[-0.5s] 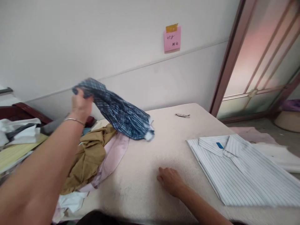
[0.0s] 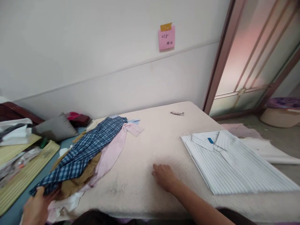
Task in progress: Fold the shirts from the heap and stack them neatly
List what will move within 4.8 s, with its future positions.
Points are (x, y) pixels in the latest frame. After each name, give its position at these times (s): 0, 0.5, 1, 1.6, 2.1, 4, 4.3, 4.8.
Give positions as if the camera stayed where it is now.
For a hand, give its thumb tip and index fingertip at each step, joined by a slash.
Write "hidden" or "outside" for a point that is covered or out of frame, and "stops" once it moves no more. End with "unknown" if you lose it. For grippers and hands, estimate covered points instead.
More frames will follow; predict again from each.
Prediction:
white pinstriped shirt: (232, 161) (232, 161) (232, 161) (229, 161) (227, 162) (113, 95) (154, 139) (160, 139)
pale pink shirt: (112, 152) (112, 152) (112, 152) (112, 152) (112, 152) (112, 152) (112, 152) (115, 138)

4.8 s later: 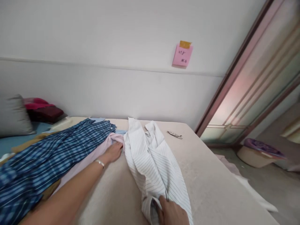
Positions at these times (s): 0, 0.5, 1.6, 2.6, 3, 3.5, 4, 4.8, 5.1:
white pinstriped shirt: (155, 167) (155, 169) (147, 186) stops
pale pink shirt: (91, 157) hidden (73, 192) stops
right hand: (163, 206)/(160, 205) (165, 205)/(161, 206) outside outside outside outside outside outside outside

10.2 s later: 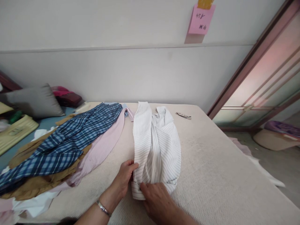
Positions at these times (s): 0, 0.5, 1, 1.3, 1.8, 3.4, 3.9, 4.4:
white pinstriped shirt: (156, 149) (156, 149) (156, 149) (155, 147) (155, 143) hidden (197, 74) (166, 140)
left hand: (141, 164)/(139, 166) (140, 165)/(140, 166) (141, 165)/(140, 166) (139, 157)/(139, 161) (125, 148)/(125, 147) unknown
right hand: (147, 199)/(142, 193) (147, 199)/(142, 192) (145, 202)/(142, 195) (169, 159)/(172, 161) (188, 145)/(190, 146) unknown

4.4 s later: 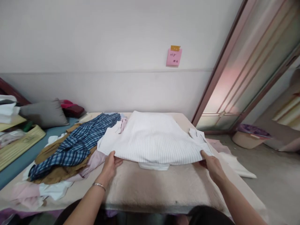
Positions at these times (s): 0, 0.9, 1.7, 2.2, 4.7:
white pinstriped shirt: (155, 139) (155, 145) (156, 153) (154, 153) (150, 143)
left hand: (116, 151)/(117, 151) (144, 168)/(139, 171) (139, 178)/(136, 179) (107, 152)/(106, 152) (142, 180)/(143, 171)
right hand: (199, 155)/(202, 158) (182, 165)/(187, 169) (178, 180)/(183, 184) (201, 167)/(208, 166) (130, 130)/(133, 129)

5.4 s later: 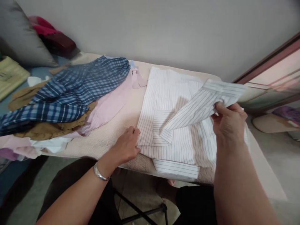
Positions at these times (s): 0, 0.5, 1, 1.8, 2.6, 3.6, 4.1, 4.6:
left hand: (137, 146)/(139, 136) (136, 145)/(140, 136) (138, 144)/(139, 136) (139, 148)/(141, 141) (139, 153)/(143, 152) unknown
right hand: (215, 106)/(220, 104) (247, 103)/(256, 101) (190, 117)/(203, 117) (211, 134)/(210, 122) (213, 137)/(213, 133) (158, 84)/(163, 80) (151, 93)/(155, 87) (163, 125)/(165, 121)

